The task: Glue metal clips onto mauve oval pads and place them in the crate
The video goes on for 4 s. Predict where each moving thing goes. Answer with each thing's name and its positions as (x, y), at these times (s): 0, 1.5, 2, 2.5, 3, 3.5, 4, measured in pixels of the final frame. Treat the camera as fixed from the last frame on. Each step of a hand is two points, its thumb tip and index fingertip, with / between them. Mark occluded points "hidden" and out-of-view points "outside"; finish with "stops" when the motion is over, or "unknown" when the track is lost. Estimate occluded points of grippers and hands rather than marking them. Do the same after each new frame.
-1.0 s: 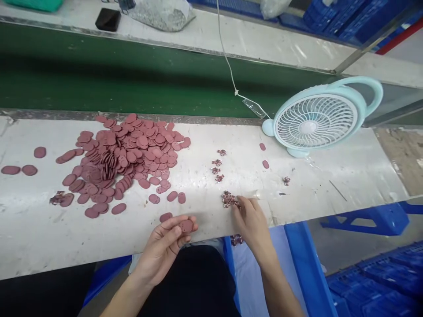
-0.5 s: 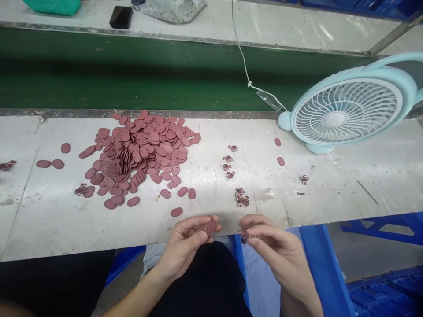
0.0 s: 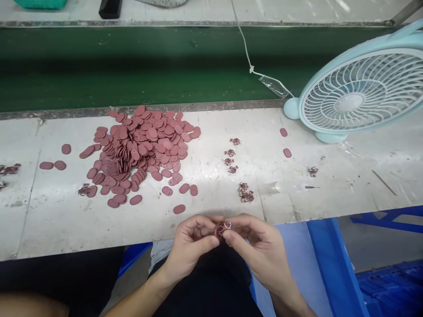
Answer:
mauve oval pad: (220, 230) (306, 238) (270, 230) (272, 231) hidden hidden hidden
mauve oval pad: (194, 189) (198, 193) (194, 210) (194, 208) (212, 217) (229, 225) (225, 231)
small metal clip: (225, 226) (310, 240) (275, 234) (275, 233) hidden hidden hidden
left hand: (217, 239)/(214, 231) (197, 200)/(201, 193) (194, 206)/(188, 202) (193, 204)/(190, 201) (213, 212)/(224, 211) (218, 225)/(230, 219) (222, 235)/(225, 219)
right hand: (226, 234)/(225, 227) (312, 242)/(310, 239) (269, 227)/(270, 225) (268, 225)/(270, 224) (267, 239)/(267, 231) (235, 225)/(226, 225) (251, 218)/(244, 211)

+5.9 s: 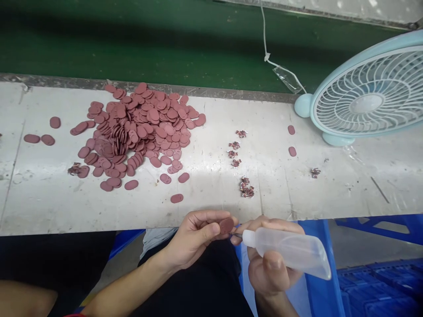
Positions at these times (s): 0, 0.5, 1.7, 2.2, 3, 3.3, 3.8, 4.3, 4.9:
mauve oval pad: (226, 226) (224, 223) (219, 218) (223, 222) (228, 222) (226, 222) (227, 223) (313, 236) (273, 228)
small metal clip: (251, 190) (251, 190) (249, 225) (229, 223) (233, 221) (231, 220) (233, 221) (320, 241) (274, 231)
translucent glue bottle: (288, 249) (293, 238) (289, 186) stops
left hand: (220, 225)/(228, 215) (218, 223)/(227, 213) (215, 223)/(220, 211) (219, 231)/(222, 217) (222, 228)/(225, 232) (222, 226)/(224, 233) (223, 227)/(225, 234) (185, 211)/(187, 195) (185, 211)/(185, 201)
right hand: (268, 250)/(268, 226) (300, 227)/(281, 212) (253, 222)/(251, 211) (230, 230)/(227, 223) (231, 230)/(232, 224) (230, 230)/(231, 225) (230, 228)/(231, 224) (318, 238)/(316, 237) (270, 222)/(271, 220)

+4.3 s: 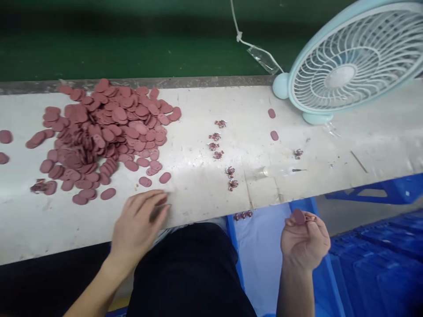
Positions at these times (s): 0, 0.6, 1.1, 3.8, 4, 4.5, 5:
mauve oval pad: (299, 217) (265, 213) (264, 211) hidden hidden hidden hidden
mauve oval pad: (159, 206) hidden hidden (196, 227) (192, 225) (184, 214) (195, 219)
small metal clip: (305, 220) (268, 215) (266, 213) hidden hidden hidden hidden
small metal clip: (233, 184) (233, 184) (233, 184) (233, 184) (233, 184) (232, 186) (234, 214)
translucent glue bottle: (271, 172) (271, 172) (271, 172) (268, 228) (277, 179) (275, 175) (275, 175)
left hand: (170, 212)/(170, 196) (168, 213)/(168, 203) (168, 210)/(168, 205) (196, 230)/(196, 223) (193, 227)/(193, 221) (183, 216)/(183, 210) (195, 223)/(196, 217)
right hand: (303, 218)/(302, 217) (262, 208)/(263, 206) (262, 206)/(264, 204) (275, 216)/(255, 201) (288, 176)/(272, 169) (241, 192)/(235, 183) (231, 213)/(232, 209)

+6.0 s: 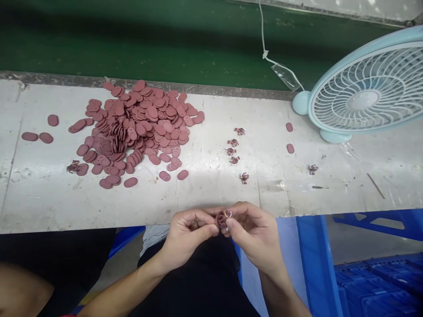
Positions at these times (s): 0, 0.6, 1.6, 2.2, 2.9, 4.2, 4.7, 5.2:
mauve oval pad: (221, 219) (223, 218) (265, 227) (263, 225) hidden hidden hidden hidden
mauve oval pad: (182, 174) (182, 174) (190, 189) (194, 199) (202, 203) (220, 223) stops
small metal clip: (226, 218) (227, 218) (270, 232) (267, 230) hidden hidden hidden hidden
translucent glue bottle: (290, 185) (290, 185) (290, 185) (290, 185) (290, 185) hidden (273, 240) (272, 243)
left hand: (218, 227)/(217, 229) (220, 226)/(219, 229) (187, 188)/(191, 183) (193, 199)/(191, 195) (195, 206)/(203, 193) (218, 224)/(224, 212) stops
right hand: (224, 219)/(224, 217) (227, 218)/(225, 216) (266, 228)/(265, 226) (262, 225)/(262, 222) (299, 219)/(296, 218) unknown

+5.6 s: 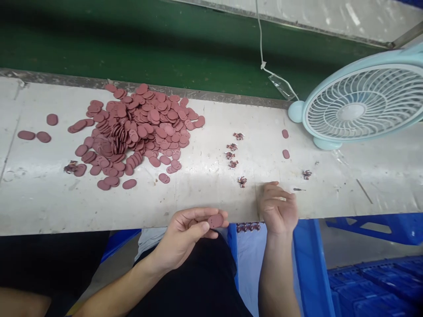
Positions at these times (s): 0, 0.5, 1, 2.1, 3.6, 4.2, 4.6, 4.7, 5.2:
mauve oval pad: (215, 220) (211, 216) (214, 216) (216, 216) (241, 210) (270, 233) (267, 234) (266, 232) hidden
mauve oval pad: (165, 178) (165, 178) (165, 178) (165, 178) (165, 178) (174, 180) (176, 184) (178, 191) (176, 192)
small metal clip: (242, 181) (243, 179) (233, 216) (221, 216) (245, 214) (274, 241) (269, 237) (268, 236) hidden
left hand: (212, 221)/(218, 210) (206, 216)/(212, 206) (210, 219)/(217, 208) (210, 224)/(215, 210) (194, 209)/(197, 201) (178, 183)/(171, 179) (181, 187)/(176, 182) (183, 187)/(178, 183) (178, 196)/(178, 181)
right hand: (296, 189)/(283, 179) (248, 189)/(234, 181) (233, 219)/(235, 211) (222, 224)/(220, 216) (247, 221)/(251, 214) (273, 236)/(272, 234) (267, 232)/(268, 228) (267, 231)/(268, 228) (281, 227)/(280, 227)

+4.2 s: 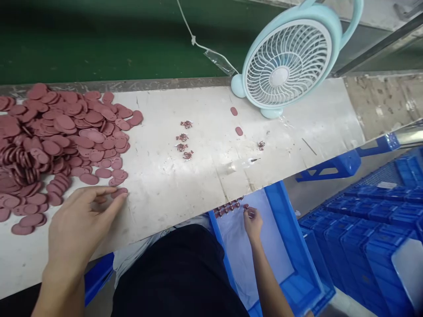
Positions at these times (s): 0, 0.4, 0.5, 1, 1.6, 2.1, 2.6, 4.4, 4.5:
mauve oval pad: (120, 193) (121, 198) (123, 205) (113, 208) (162, 215) (163, 226) (167, 211) (167, 225) (166, 227)
translucent glue bottle: (237, 165) (237, 165) (237, 165) (237, 165) (237, 165) (229, 187) (203, 205) hidden (228, 227)
left hand: (124, 195)/(115, 193) (128, 199)/(120, 195) (127, 198)/(121, 196) (115, 213)/(115, 195) (161, 219)/(168, 204) (171, 231)/(174, 206) (158, 215)/(158, 204) (174, 227)/(178, 213) (173, 227)/(176, 212)
right hand: (248, 209)/(248, 207) (244, 206)/(245, 203) (244, 206)/(245, 203) (252, 199)/(252, 199) (260, 184)/(247, 183) (242, 178)/(219, 179) (212, 195)/(193, 205) unknown

